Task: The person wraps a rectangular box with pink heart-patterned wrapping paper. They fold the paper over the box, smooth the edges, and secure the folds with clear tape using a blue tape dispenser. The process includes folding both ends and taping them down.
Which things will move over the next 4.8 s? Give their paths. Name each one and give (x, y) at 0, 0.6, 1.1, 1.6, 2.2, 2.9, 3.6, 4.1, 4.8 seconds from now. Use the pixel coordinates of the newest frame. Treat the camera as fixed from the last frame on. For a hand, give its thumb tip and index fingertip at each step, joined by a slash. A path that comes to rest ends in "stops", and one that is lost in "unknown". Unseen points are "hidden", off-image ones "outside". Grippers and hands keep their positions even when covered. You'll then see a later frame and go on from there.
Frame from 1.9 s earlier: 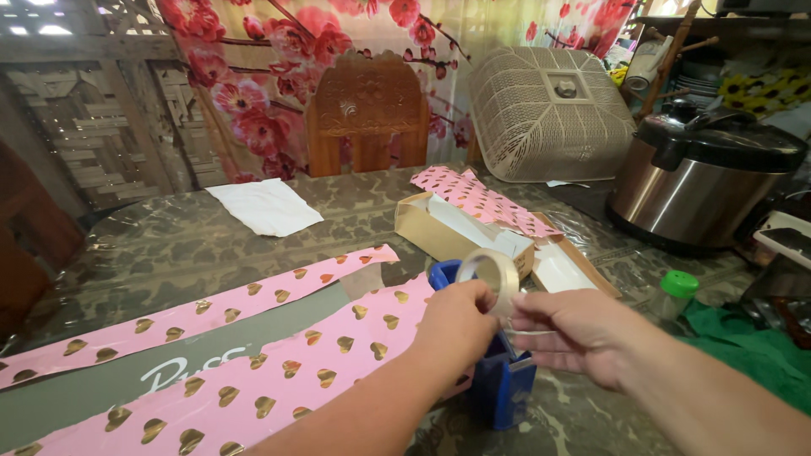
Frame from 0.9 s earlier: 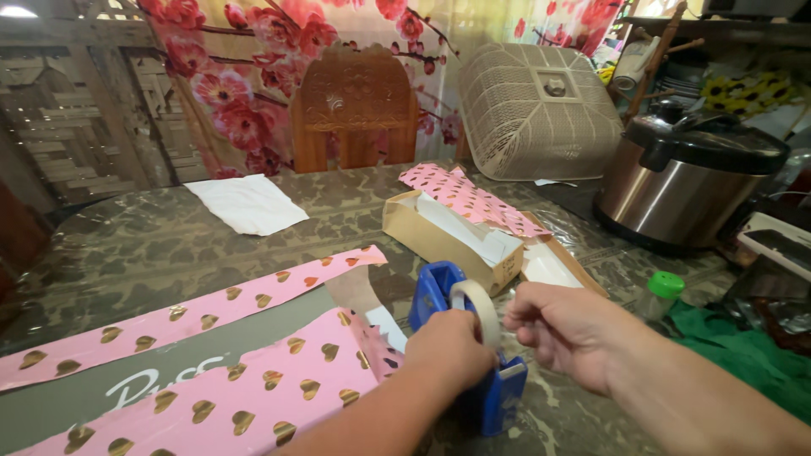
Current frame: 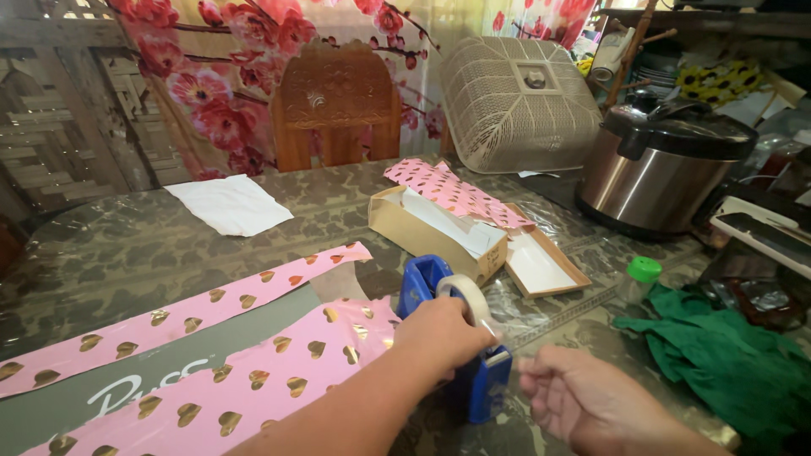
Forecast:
blue tape dispenser: (469, 350) (469, 351) (471, 352) (475, 352) (370, 318) stops
large pink heart-patterned wrapping paper: (203, 412) (203, 412) (203, 412) (203, 412) (203, 412) (203, 412) (187, 435) (179, 444) (167, 455)
small piece of clear tape: hidden hidden (500, 372) (528, 321) (266, 331) outside outside outside outside
left hand: (495, 341)/(468, 337) (482, 352)/(472, 338) (478, 355)/(464, 343) (467, 320)/(461, 305) (251, 340)/(257, 346) outside outside outside outside
right hand: (533, 362)/(541, 362) (511, 376)/(516, 387) (510, 384)/(514, 387) (543, 314)/(537, 313) (289, 332)/(280, 325) (33, 368)/(53, 372) outside outside outside/(2, 395)

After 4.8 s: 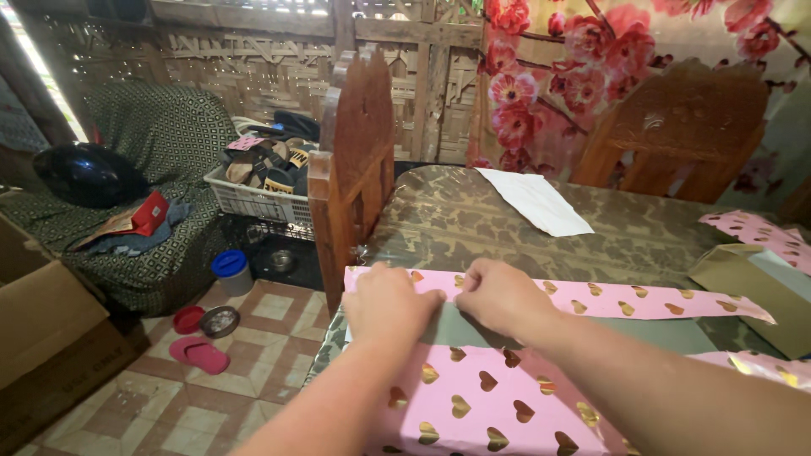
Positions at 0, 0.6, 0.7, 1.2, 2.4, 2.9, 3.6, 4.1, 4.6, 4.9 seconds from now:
large pink heart-patterned wrapping paper: (520, 399) (541, 392) (552, 394) (571, 393) (662, 405) stops
left hand: (439, 296)/(411, 286) (435, 283)/(414, 284) (443, 281)/(419, 279) outside outside outside outside outside outside outside
right hand: (460, 301)/(472, 298) (529, 313)/(509, 300) (605, 317)/(586, 296) outside outside outside outside outside outside outside

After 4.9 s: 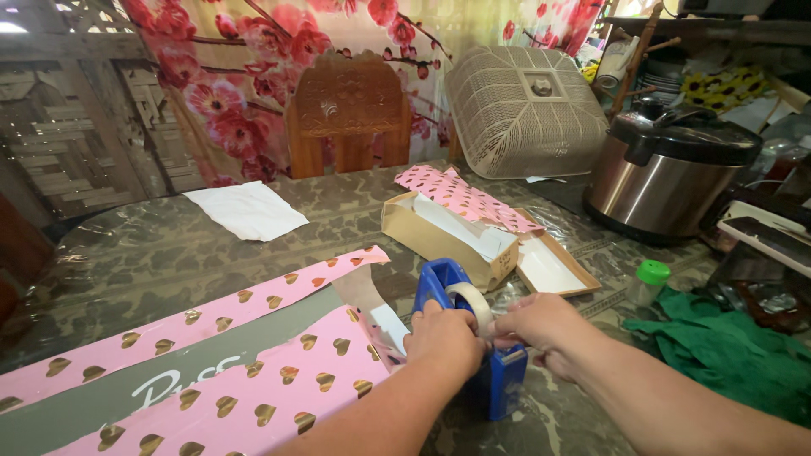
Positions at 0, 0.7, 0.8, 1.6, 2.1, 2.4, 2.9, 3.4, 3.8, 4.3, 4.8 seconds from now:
roll of clear tape: (469, 312) (471, 314) (470, 316) (481, 314) (487, 316) (478, 315) (485, 310) (476, 317) (475, 316) (477, 317) (475, 307)
blue tape dispenser: (482, 345) (484, 346) (483, 349) (482, 347) (481, 348) (480, 348) (479, 343) (479, 348) (481, 347) (484, 352) (453, 341)
small piece of clear tape: hidden hidden hidden hidden hidden hidden hidden hidden (517, 371) (519, 372) (551, 326)
left hand: (488, 350)/(474, 336) (487, 355)/(472, 342) (487, 357)/(469, 340) (480, 355)/(479, 339) (482, 353)/(494, 346) (483, 346)/(480, 345) (496, 349)/(492, 339) (486, 360)/(479, 356) (483, 360)/(478, 355) (465, 327)/(471, 316) (296, 314)/(275, 284)
right hand: (493, 327)/(501, 310) (499, 314)/(501, 306) (504, 307)/(507, 299) (529, 378)/(537, 363) (519, 383)/(534, 369) (522, 375)/(537, 363) (524, 365)/(535, 357) (527, 365)/(536, 355) (520, 376)/(535, 367) (520, 373)/(541, 359) (559, 292)/(554, 294)

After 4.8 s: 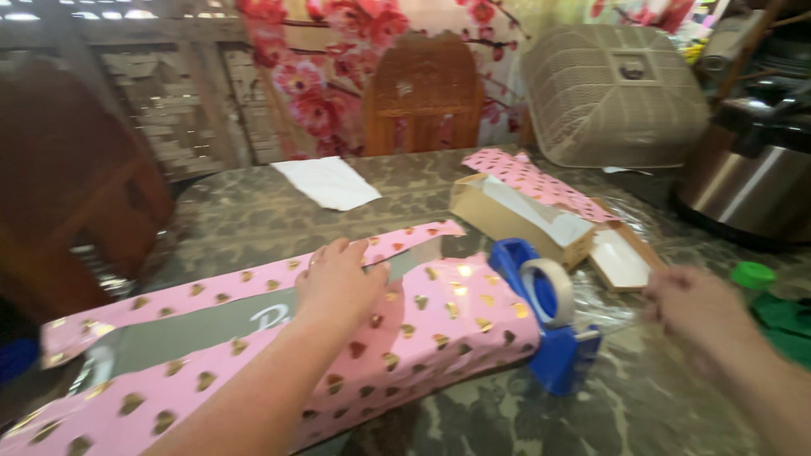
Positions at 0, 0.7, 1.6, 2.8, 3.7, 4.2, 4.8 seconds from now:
gray-green rectangular box: (281, 323) (281, 323) (281, 323) (298, 313) (319, 315) (319, 308) (319, 308)
large pink heart-patterned wrapping paper: (317, 367) (352, 357) (350, 357) (344, 357) (357, 357) (335, 349) (335, 349)
small piece of clear tape: (630, 319) (368, 250) (370, 257) (383, 259) hidden hidden hidden
left hand: (384, 273)/(366, 245) (318, 320)/(302, 283) (313, 320)/(298, 284) (294, 320)/(284, 281) (313, 326)/(302, 287) (301, 310)/(287, 275) (301, 299)/(282, 264)
right hand: (642, 285)/(636, 287) (374, 252)/(361, 245) (370, 261)/(368, 251) (377, 260)/(400, 244) (403, 254)/(395, 228) (325, 291)/(321, 244) (344, 265)/(360, 231)

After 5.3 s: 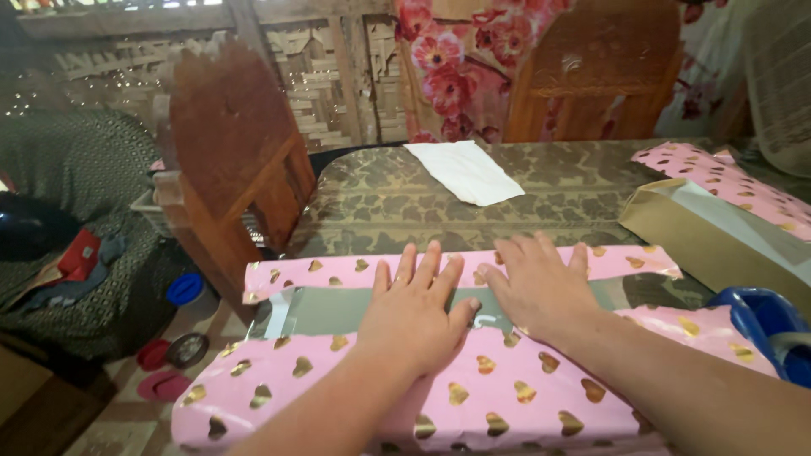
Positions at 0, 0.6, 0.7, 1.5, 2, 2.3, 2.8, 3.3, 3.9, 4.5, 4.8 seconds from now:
strip of pink heart paper with white back: (465, 172) (465, 172) (465, 172) (465, 172) (465, 172) (465, 172) (447, 152) (574, 185) (423, 175) (430, 288) (440, 274)
left hand: (472, 304)/(453, 255) (472, 304)/(452, 258) (474, 305)/(452, 257) (380, 277)/(331, 245) (501, 301)/(469, 251) (497, 294)/(463, 245) (488, 290)/(455, 241) (435, 189)/(409, 94) (376, 168)/(372, 152) (401, 350)/(419, 338) (412, 341)/(423, 337)
right hand: (488, 274)/(503, 245) (499, 256)/(503, 239) (501, 258)/(503, 238) (503, 263)/(518, 226) (487, 226)/(491, 211) (454, 217)/(461, 210) (457, 184)/(458, 177) (669, 111)/(657, 85) (810, 131)/(789, 121) (708, 320)/(703, 317) (725, 290)/(723, 298)

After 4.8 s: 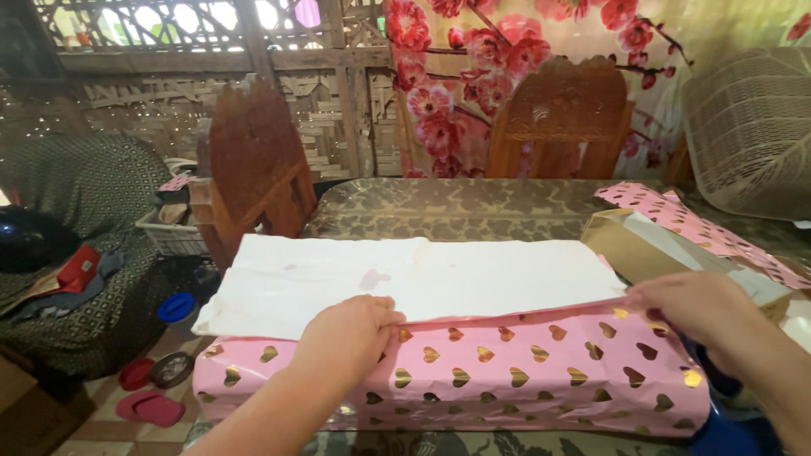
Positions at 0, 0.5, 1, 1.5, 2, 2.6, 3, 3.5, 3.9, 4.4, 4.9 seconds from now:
left hand: (388, 328)/(397, 326) (404, 330)/(410, 331) (382, 333)/(393, 325) (338, 337)/(346, 331) (321, 326)/(317, 322) (335, 359)/(311, 314) (453, 378)/(430, 326) (455, 393)/(426, 332) (415, 327)/(416, 296) (414, 345)/(402, 300) (423, 348)/(405, 305)
right hand: (644, 297)/(645, 306) (528, 318)/(517, 294) (491, 326)/(490, 325) (500, 325)/(498, 329) (505, 319)/(507, 326) (496, 360)/(500, 311) (494, 365)/(501, 312) (431, 352)/(429, 315) (445, 367)/(448, 321) (386, 325)/(386, 293) (517, 276)/(538, 245)

